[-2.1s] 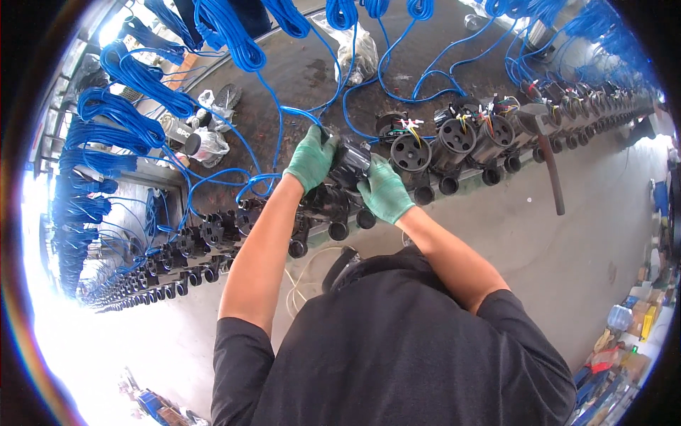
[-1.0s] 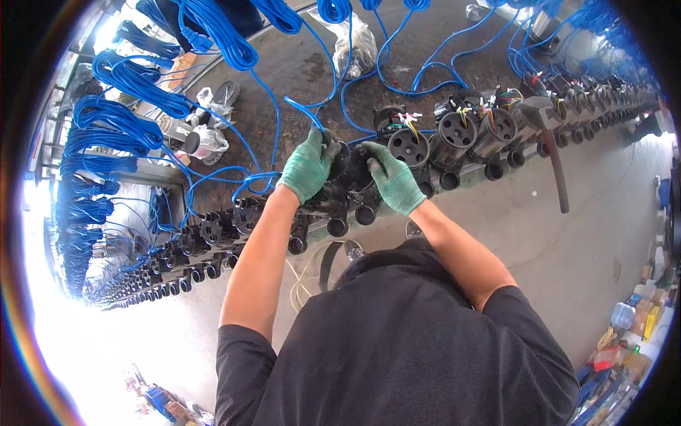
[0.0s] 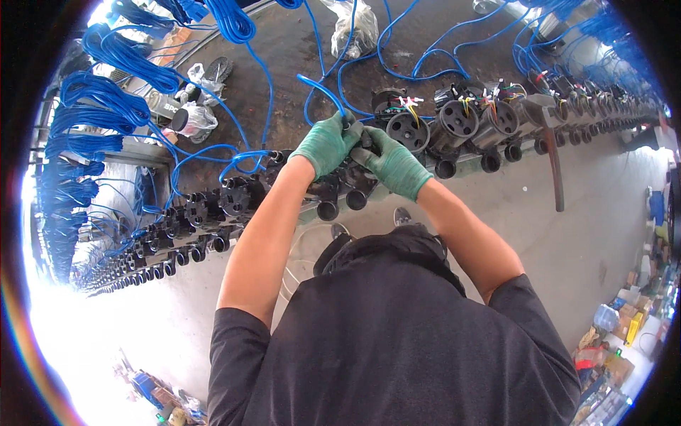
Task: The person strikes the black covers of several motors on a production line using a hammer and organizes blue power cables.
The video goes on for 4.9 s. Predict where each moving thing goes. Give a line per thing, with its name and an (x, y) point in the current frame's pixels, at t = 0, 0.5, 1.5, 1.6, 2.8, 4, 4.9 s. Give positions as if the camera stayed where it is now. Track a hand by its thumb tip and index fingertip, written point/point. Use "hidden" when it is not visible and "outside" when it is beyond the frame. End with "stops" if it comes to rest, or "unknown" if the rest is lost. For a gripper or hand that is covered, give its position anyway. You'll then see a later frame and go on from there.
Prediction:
steel hammer with dark handle: (551, 142) (551, 142) (551, 142) (551, 142) (549, 136) (429, 160) (396, 141)
black motor cover with blue cable: (351, 142) (352, 142) (349, 149) (349, 149) (337, 155) (345, 154) (349, 150)
left hand: (362, 127)/(352, 127) (355, 121)/(347, 134) (353, 123)/(346, 135) (353, 123)/(346, 134) (338, 130)/(332, 140) (347, 124)/(338, 139) (349, 128)/(342, 133)
right hand: (354, 155)/(358, 134) (358, 156)/(354, 136) (355, 160)/(358, 137) (355, 160)/(359, 138) (539, 141)/(542, 126) (422, 175)/(420, 167) (414, 158)/(412, 134)

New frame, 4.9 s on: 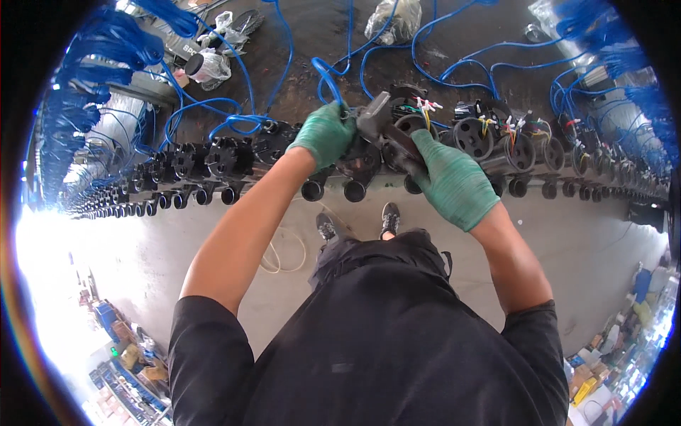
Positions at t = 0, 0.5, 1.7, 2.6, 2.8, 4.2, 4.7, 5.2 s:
steel hammer with dark handle: (399, 144) (423, 140) (425, 195) (441, 176) (431, 189) (410, 185) (403, 186) (412, 183)
black motor cover with blue cable: (351, 136) (371, 130) (374, 132) (374, 133) (356, 133) (345, 140) stops
left hand: (357, 115)/(349, 117) (379, 112)/(362, 109) (382, 110)/(366, 110) (380, 111)/(360, 111) (377, 116)/(351, 112) (352, 148)/(328, 119) stops
right hand: (414, 166)/(419, 140) (422, 166)/(428, 146) (411, 201)/(420, 205) (422, 184)/(432, 184) (417, 193)/(422, 192) (405, 199)/(409, 185) (399, 201)/(405, 189) (405, 197)/(410, 187)

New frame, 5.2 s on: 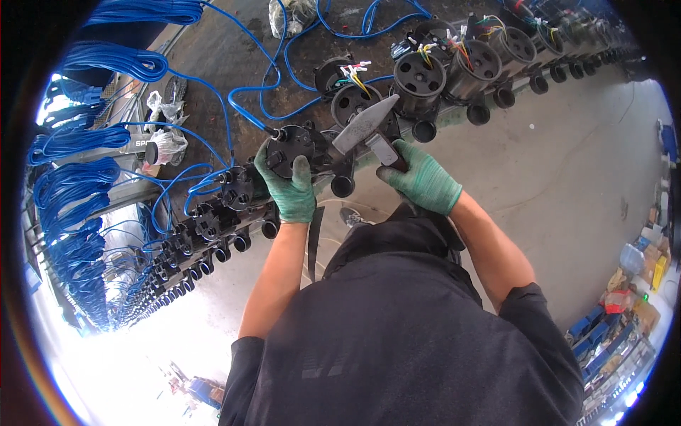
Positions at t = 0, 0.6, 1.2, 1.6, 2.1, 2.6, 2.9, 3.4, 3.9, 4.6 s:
steel hammer with dark handle: (384, 152) (367, 123) (261, 114) (273, 126) (307, 129) (286, 146) (338, 123) (341, 131) (553, 59) (573, 73)
black motor cover with blue cable: (295, 150) (290, 153) (288, 151) (290, 153) (284, 157) (271, 172) (292, 155) (295, 156) (301, 150) (295, 151)
left hand: (300, 155)/(273, 141) (313, 155)/(277, 137) (329, 148)/(290, 132) (331, 150)/(295, 128) (326, 150)/(292, 131) (318, 152)/(286, 126) (289, 132)/(296, 123) (289, 137)/(294, 127) (272, 146)/(279, 131) (288, 118)/(293, 133)
right hand: (380, 173)/(384, 157) (374, 151)/(379, 129) (278, 161)/(280, 124) (291, 163)/(298, 131) (325, 154)/(332, 121) (311, 158)/(315, 129) (353, 143)/(361, 111) (368, 148)/(369, 122) (547, 78)/(558, 70) (473, 25)/(471, 17)

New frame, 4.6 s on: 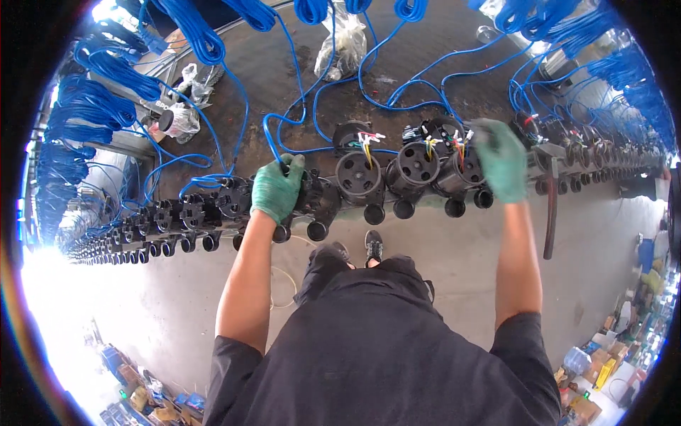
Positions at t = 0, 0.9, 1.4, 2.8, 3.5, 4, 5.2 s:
black motor cover with blue cable: (351, 137) (373, 124) (337, 143) (360, 160) (355, 165) (358, 169) (349, 167)
left hand: (300, 156)/(297, 170) (307, 150)/(303, 141) (322, 104)/(328, 113) (363, 139)/(349, 133) (354, 142)/(338, 149) (363, 150)/(354, 149) (359, 147)/(351, 150)
right hand: (478, 134)/(480, 126) (382, 118)/(378, 103) (373, 148)/(369, 133) (364, 165)/(366, 146) (362, 163)/(355, 153) (365, 176)/(364, 157) (414, 155)/(415, 132)

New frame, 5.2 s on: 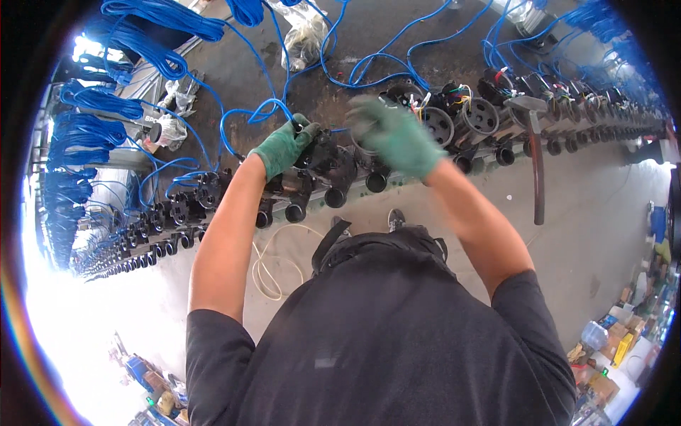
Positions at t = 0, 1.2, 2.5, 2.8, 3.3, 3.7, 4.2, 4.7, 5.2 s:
steel hammer with dark handle: (536, 147) (403, 169) (399, 170) (391, 180) (389, 155) (380, 148) (359, 137) stops
right hand: (364, 125)/(368, 103) (398, 186)/(398, 184) (392, 185)/(396, 182) (390, 198)/(390, 192) (389, 178)/(393, 169) (389, 175)/(394, 160) (383, 168)/(385, 150) stops

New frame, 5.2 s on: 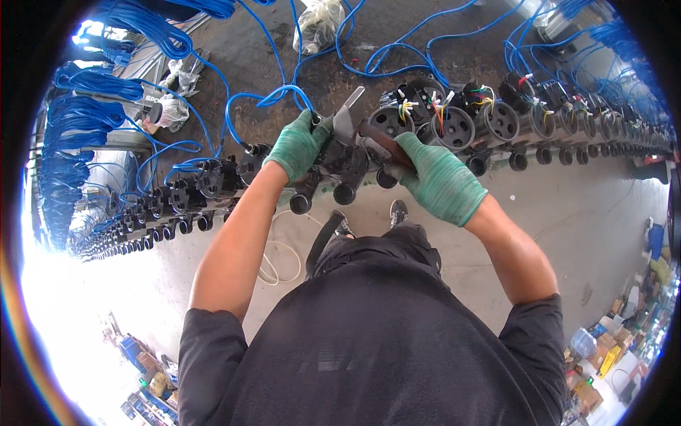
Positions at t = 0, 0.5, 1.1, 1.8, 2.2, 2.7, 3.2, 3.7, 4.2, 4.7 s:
steel hammer with dark handle: (376, 136) (378, 135) (388, 140) (346, 136) (355, 147) (361, 149) (408, 180) (392, 178) (404, 177) (393, 181)
left hand: (328, 125)/(322, 126) (330, 125)/(323, 125) (362, 170)/(325, 123) (358, 173)/(328, 124) (341, 202)/(325, 164) (318, 224)/(315, 204) (341, 153)/(310, 124) (332, 155)/(301, 128) stops
right hand: (394, 169)/(400, 151) (396, 169)/(402, 149) (394, 168)/(407, 152) (353, 170)/(363, 146) (363, 173)/(375, 153) (365, 178)/(378, 162) (402, 199)/(408, 193) (393, 199)/(400, 190) stops

